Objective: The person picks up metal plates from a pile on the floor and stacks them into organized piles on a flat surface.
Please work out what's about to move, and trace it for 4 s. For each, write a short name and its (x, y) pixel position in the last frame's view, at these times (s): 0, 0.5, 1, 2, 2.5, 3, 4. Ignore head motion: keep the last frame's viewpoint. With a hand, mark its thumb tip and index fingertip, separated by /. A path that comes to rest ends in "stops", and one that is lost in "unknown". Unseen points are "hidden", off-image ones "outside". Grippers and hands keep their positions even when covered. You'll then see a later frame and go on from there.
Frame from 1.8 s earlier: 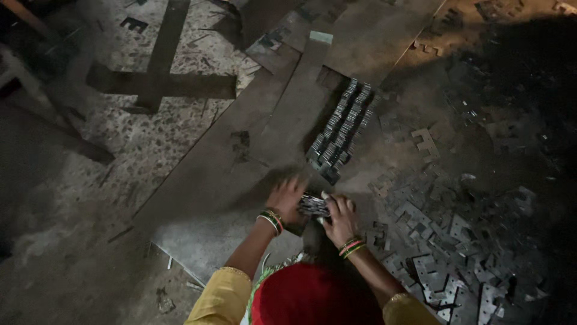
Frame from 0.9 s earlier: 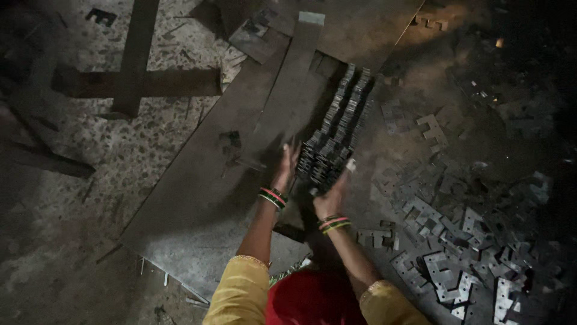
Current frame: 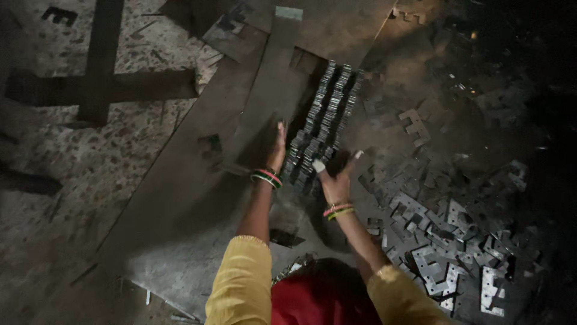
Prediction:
bundle of E-shaped metal plates: hidden hidden hidden (383, 169) (411, 197) (406, 206) (412, 254)
E-shaped metal plate: hidden hidden hidden (485, 193) (482, 200) (441, 239) hidden
left hand: (278, 130)/(283, 127) (320, 128)/(307, 116) (378, 168)/(366, 164) (383, 181)/(374, 180) (408, 204)/(396, 208) (405, 210)/(394, 215) (387, 215)/(398, 220)
right hand: (313, 164)/(358, 149) (357, 151)/(353, 145) (463, 212)/(459, 201) (518, 212)/(523, 203) (512, 227)/(518, 214) (449, 269)/(444, 256) (478, 273)/(456, 263)

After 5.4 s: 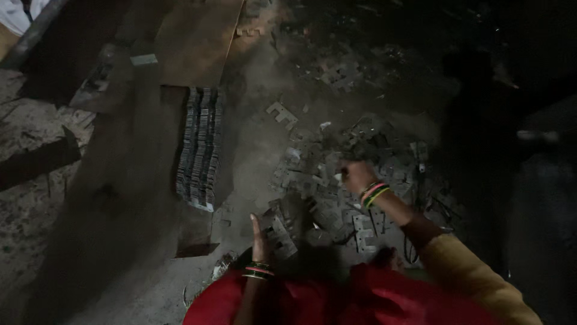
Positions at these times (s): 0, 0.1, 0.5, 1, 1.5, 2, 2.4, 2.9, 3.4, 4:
bundle of E-shaped metal plates: (280, 237) (281, 236) (285, 236) (288, 235) (289, 231) (288, 232) (294, 218) (291, 229) (288, 232) (285, 221)
left hand: (251, 215)/(268, 214) (254, 215)/(272, 214) (260, 222)/(282, 218) (268, 216)/(291, 219) (262, 215)/(280, 213) (268, 215)/(289, 216) (273, 218)/(288, 218) (281, 218)/(293, 219) (284, 218)/(287, 220) (273, 218)/(281, 216)
right hand: (346, 175)/(345, 176) (326, 178)/(327, 174) (346, 159)/(336, 152) (340, 172)/(343, 164) (347, 184)/(358, 184) (336, 198)/(335, 186) (326, 202)/(334, 181) (329, 205)/(330, 188) (367, 174)/(369, 167) (315, 226)/(320, 222)

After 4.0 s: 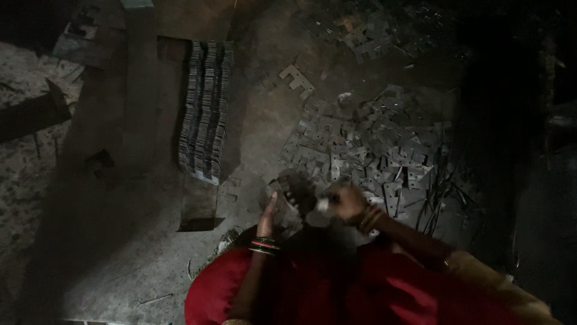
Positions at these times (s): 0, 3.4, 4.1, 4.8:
bundle of E-shaped metal plates: (287, 200) hidden (276, 232) (287, 236)
left hand: (275, 198)/(282, 194) (211, 220)/(233, 207) (251, 219)/(271, 210) (278, 224)/(286, 218)
right hand: (320, 209)/(325, 204) (257, 146)/(247, 131) (357, 179)/(343, 165) (349, 177)/(338, 161)

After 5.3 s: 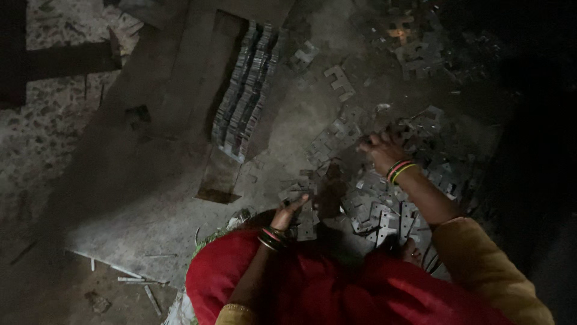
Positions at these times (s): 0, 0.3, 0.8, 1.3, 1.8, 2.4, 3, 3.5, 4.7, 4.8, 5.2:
bundle of E-shaped metal plates: (302, 213) (303, 208) (303, 203) (303, 209) (306, 202) (302, 202) (303, 208) (303, 212) (283, 196) (274, 194) (272, 199)
left hand: (301, 195)/(307, 195) (291, 185)/(302, 185) (284, 187)/(292, 179) (292, 197)/(306, 196) (284, 196)/(299, 194) (280, 194)/(287, 186) (295, 196)/(304, 194) (300, 198)/(309, 194) (271, 188)/(279, 179) (265, 187)/(273, 179) (257, 190)/(267, 183)
right hand: (384, 157)/(362, 146) (362, 172)/(352, 165) (357, 179)/(356, 162) (342, 160)/(319, 146) (333, 177)/(332, 149) (333, 180)/(325, 168) (356, 140)/(358, 121) (355, 137)/(343, 127) (335, 176)/(332, 159) (324, 182)/(321, 164) (322, 190)/(311, 176)

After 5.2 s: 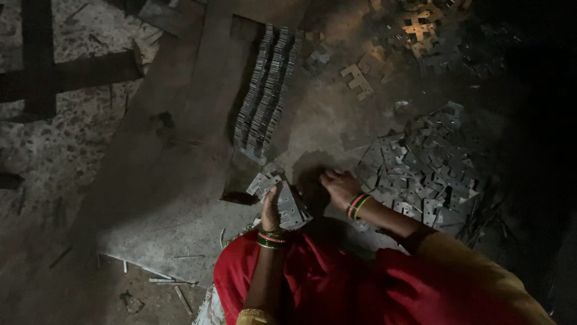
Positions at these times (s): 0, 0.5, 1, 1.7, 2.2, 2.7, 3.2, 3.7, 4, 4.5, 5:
bundle of E-shaped metal plates: (284, 200) (310, 190) (313, 196) (309, 194) (311, 195) (319, 200) (289, 189) (235, 171) stops
left hand: (269, 191)/(279, 184) (315, 206)/(308, 198) (309, 211)/(307, 192) (273, 181)/(287, 167) (274, 177)/(288, 163) (319, 216)/(311, 188) (292, 202)/(283, 181) (234, 191)/(232, 152) (282, 183)/(281, 170) (294, 178)/(284, 162) (312, 209)/(307, 198)
right hand: (334, 191)/(323, 177) (342, 197)/(344, 162) (334, 196)/(317, 180) (322, 209)/(327, 172) (324, 214)/(325, 179) (328, 215)/(335, 180) (349, 209)/(357, 179) (374, 203)/(381, 179) (387, 198)/(396, 178) (382, 208)/(387, 192) (378, 222)/(387, 211)

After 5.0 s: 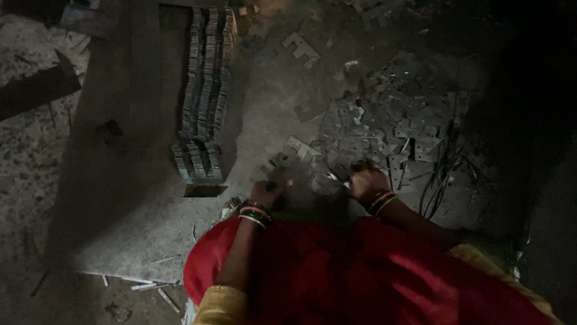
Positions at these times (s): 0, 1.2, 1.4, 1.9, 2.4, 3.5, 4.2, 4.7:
small bunch of E-shaped metal plates: (278, 166) (310, 179) (303, 182) (304, 185) (304, 186) (313, 174) (318, 176) (322, 176)
left hand: (283, 190)/(277, 181) (285, 160)/(309, 162) (288, 180)/(305, 179) (300, 194)/(298, 176) (303, 185)/(302, 175) (308, 172)/(311, 166) (307, 166)/(324, 166) (296, 167)/(307, 164)
right hand: (348, 188)/(355, 176) (391, 121)/(397, 114) (402, 114)/(406, 114) (482, 108)/(484, 119) (475, 119)/(476, 124) (399, 142)/(396, 130) (397, 152)/(390, 139) (415, 145)/(413, 131)

